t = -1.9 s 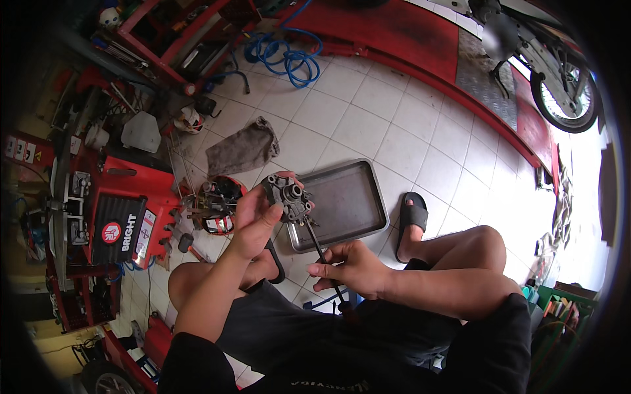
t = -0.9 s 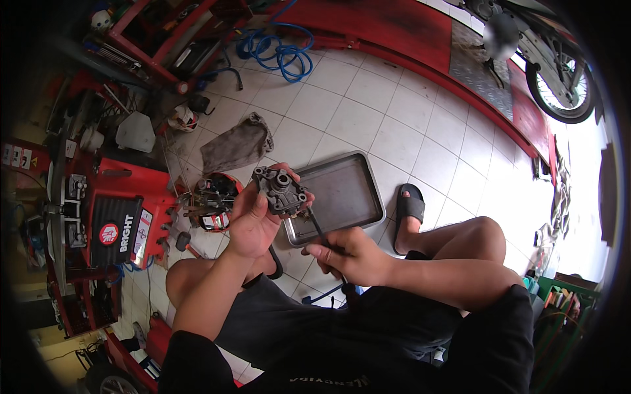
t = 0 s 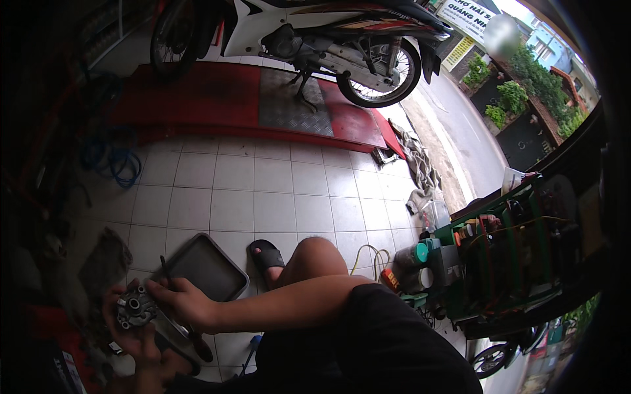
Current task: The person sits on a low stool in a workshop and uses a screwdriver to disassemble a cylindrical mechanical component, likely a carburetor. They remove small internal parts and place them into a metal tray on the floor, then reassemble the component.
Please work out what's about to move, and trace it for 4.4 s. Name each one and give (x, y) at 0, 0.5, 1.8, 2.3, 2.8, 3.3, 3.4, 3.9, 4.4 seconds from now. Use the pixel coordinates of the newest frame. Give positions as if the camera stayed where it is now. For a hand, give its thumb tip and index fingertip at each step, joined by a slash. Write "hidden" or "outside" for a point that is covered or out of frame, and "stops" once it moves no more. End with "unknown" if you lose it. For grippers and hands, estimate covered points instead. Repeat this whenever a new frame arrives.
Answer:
grey metal motor end housing: (135, 307) (132, 309) (106, 296) (75, 285) (80, 286) (81, 280) (82, 280) (88, 287) (86, 287)
long screwdriver with red and black handle: (183, 308) (182, 312) (193, 300) (229, 322) (234, 312) (222, 295) (215, 294) (194, 324) (148, 296)
left hand: (149, 327)/(116, 292) (144, 327)/(114, 292) (103, 310)/(94, 281) (69, 293)/(73, 278) (72, 294)/(78, 279) (71, 287)/(79, 271) (70, 287)/(80, 270) (75, 295)/(85, 276) (73, 295)/(79, 273)
right hand: (150, 281)/(149, 296) (148, 287)/(149, 299) (170, 290)/(166, 295) (211, 314)/(218, 315) (215, 303)/(220, 305) (193, 283)/(202, 287) (196, 291)/(207, 297) (186, 331)/(193, 336) (167, 303)/(174, 324)

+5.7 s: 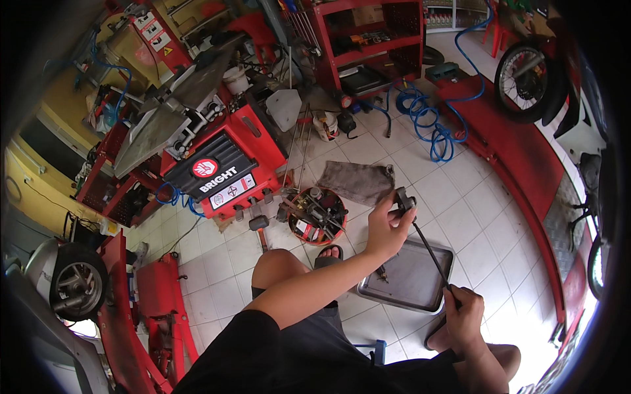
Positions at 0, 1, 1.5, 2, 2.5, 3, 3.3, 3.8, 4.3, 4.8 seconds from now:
grey metal motor end housing: (403, 202) (437, 242) (438, 242) (437, 242) (439, 242) (439, 245) (440, 244) (440, 248) (431, 252) (433, 253)
long screwdriver with red and black handle: (438, 266) (415, 325) (415, 329) (419, 327) (419, 334) (416, 334) (415, 334) (412, 333) (404, 331) (409, 327)
left hand: (413, 211)/(404, 191) (446, 256)/(435, 255) (445, 257)/(434, 256) (447, 254)/(436, 258) (449, 255)/(440, 259) (449, 257)/(440, 261) (450, 257)/(443, 258) (448, 260)/(442, 259) (442, 257)/(439, 256) (444, 255)/(441, 256)
right hand: (445, 295)/(448, 293) (412, 332)/(405, 328) (411, 335)/(410, 329) (414, 335)/(413, 326) (413, 337)/(413, 328) (407, 341)/(410, 332) (408, 343)/(407, 333) (403, 346)/(401, 337) (398, 340)/(390, 329) (402, 336)/(391, 331)

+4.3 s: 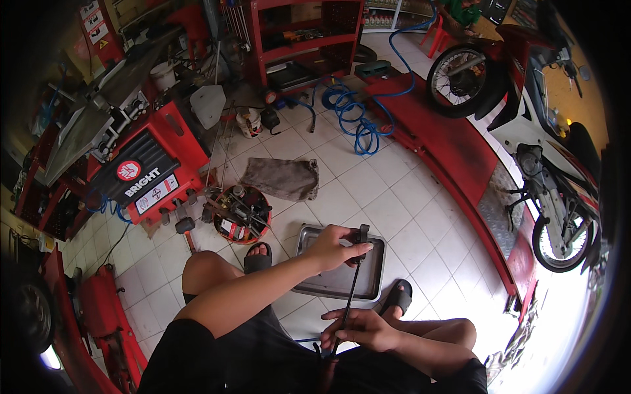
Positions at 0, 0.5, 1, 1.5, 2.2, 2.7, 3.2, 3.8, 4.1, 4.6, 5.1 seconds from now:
grey metal motor end housing: (359, 242) (361, 244) (358, 245) (359, 245) (360, 245) (355, 243) (358, 240) (362, 247) (360, 246) (357, 244) (346, 221)
long screwdriver with red and black handle: (343, 323) (347, 319) (345, 318) (346, 316) (346, 314) (344, 312) (340, 309) (345, 312) (343, 313) (342, 307) (416, 269)
left hand: (371, 247)/(368, 246) (373, 245)/(370, 246) (367, 247)/(368, 242) (368, 246)/(368, 245) (368, 246)/(370, 242) (361, 244)/(364, 240) (359, 238)/(363, 236) (361, 237)/(367, 241) (357, 234)/(365, 241) (352, 227)/(361, 238) (336, 205)/(349, 216)
right hand: (339, 333)/(328, 323) (342, 328)/(329, 325) (340, 332)/(322, 326) (340, 335)/(322, 329) (336, 335)/(324, 330) (339, 328)/(319, 320) (333, 327)/(324, 322) (338, 325)/(326, 320) (337, 325)/(324, 318) (336, 323)/(324, 315) (417, 258)/(406, 248)

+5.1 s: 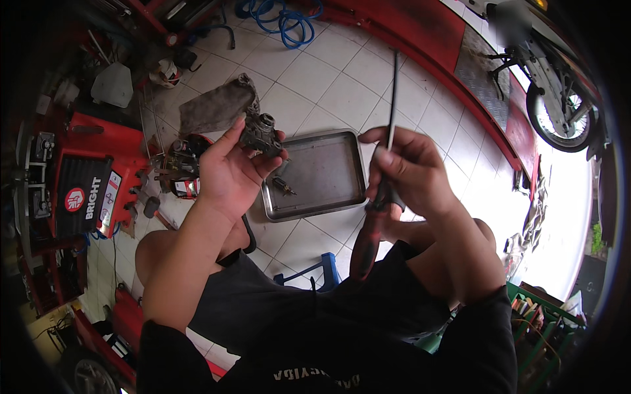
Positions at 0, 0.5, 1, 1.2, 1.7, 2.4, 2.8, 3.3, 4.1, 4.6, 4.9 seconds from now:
grey metal motor end housing: (260, 135) (204, 119) (160, 125) (149, 113) (166, 114) (173, 108) (173, 111) (194, 96) (210, 104) (262, 119) (299, 151)
long screwdriver with red and black handle: (383, 172) (356, 164) (318, 163) (316, 155) (322, 160) (312, 177) (318, 192) (336, 174) (349, 154) (340, 155) (345, 159)
left hand: (236, 120)/(265, 126) (175, 115)/(215, 107) (128, 127)/(159, 106) (124, 116)/(152, 92) (140, 117)/(165, 99) (151, 107)/(174, 100) (152, 108)/(175, 102) (164, 96)/(192, 87) (189, 104)/(216, 85) (246, 113)/(267, 100) (297, 141)/(308, 129)
right hand: (377, 156)/(358, 143) (358, 148)/(346, 159) (311, 164)/(315, 163) (309, 153)/(312, 157) (315, 156)/(317, 158) (313, 177)/(317, 179) (306, 189)/(316, 191) (319, 170)/(322, 172) (337, 180)/(334, 173) (335, 191)/(337, 186) (328, 202)/(331, 192)

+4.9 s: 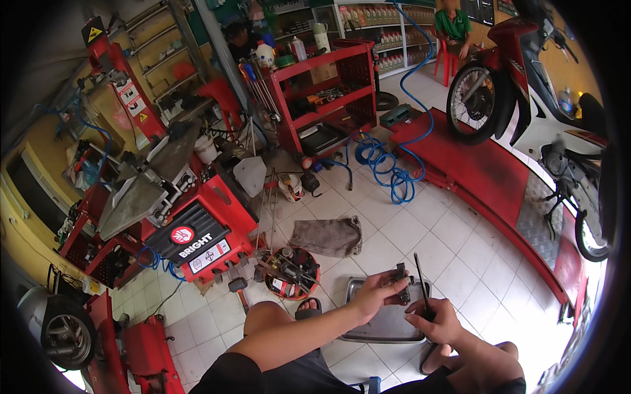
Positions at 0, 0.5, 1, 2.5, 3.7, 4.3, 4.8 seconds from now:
grey metal motor end housing: (399, 285) (396, 279) (408, 289) (396, 281) hidden (398, 286) (417, 282)
long screwdriver with red and black handle: (425, 294) (449, 289) (429, 307) (445, 287) (381, 282) (391, 300) (455, 273)
left hand: (401, 278)/(407, 273) (397, 274)/(403, 271) (410, 285)/(414, 280) (387, 270)/(398, 275) (378, 267)/(388, 273) (386, 267)/(397, 275) (404, 266)/(409, 284)
right hand: (409, 318)/(411, 314) (423, 299)/(423, 296) (410, 309)/(418, 300) (413, 302)/(417, 295) (391, 300)/(399, 292) (395, 301)/(402, 295) (432, 278)/(429, 289)

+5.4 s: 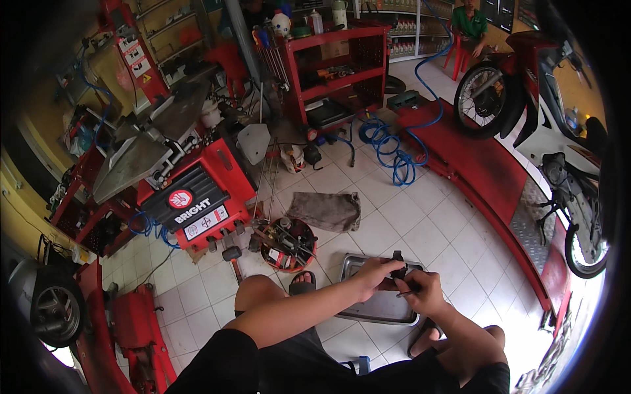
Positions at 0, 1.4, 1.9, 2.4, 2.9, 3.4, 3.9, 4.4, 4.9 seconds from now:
grey metal motor end housing: (398, 268) (400, 257) (405, 256) (416, 259) (416, 259) (371, 299) (368, 287) stops
long screwdriver with red and black handle: (412, 291) (417, 285) (436, 276) (431, 277) (446, 266) (384, 306) (380, 300) stops
left hand: (403, 262)/(404, 267) (404, 249)/(406, 252) (404, 246)/(404, 247) (413, 247)/(413, 253) (394, 233)/(395, 235) (382, 213)/(386, 212) (373, 213)/(377, 209) stops
right hand: (398, 283)/(407, 284) (408, 284)/(414, 285) (411, 282)/(418, 278) (412, 271)/(423, 266) (425, 263)/(426, 272) (376, 300)/(377, 309) (368, 290)/(369, 298) (368, 294)/(368, 298) (364, 297)/(368, 299)

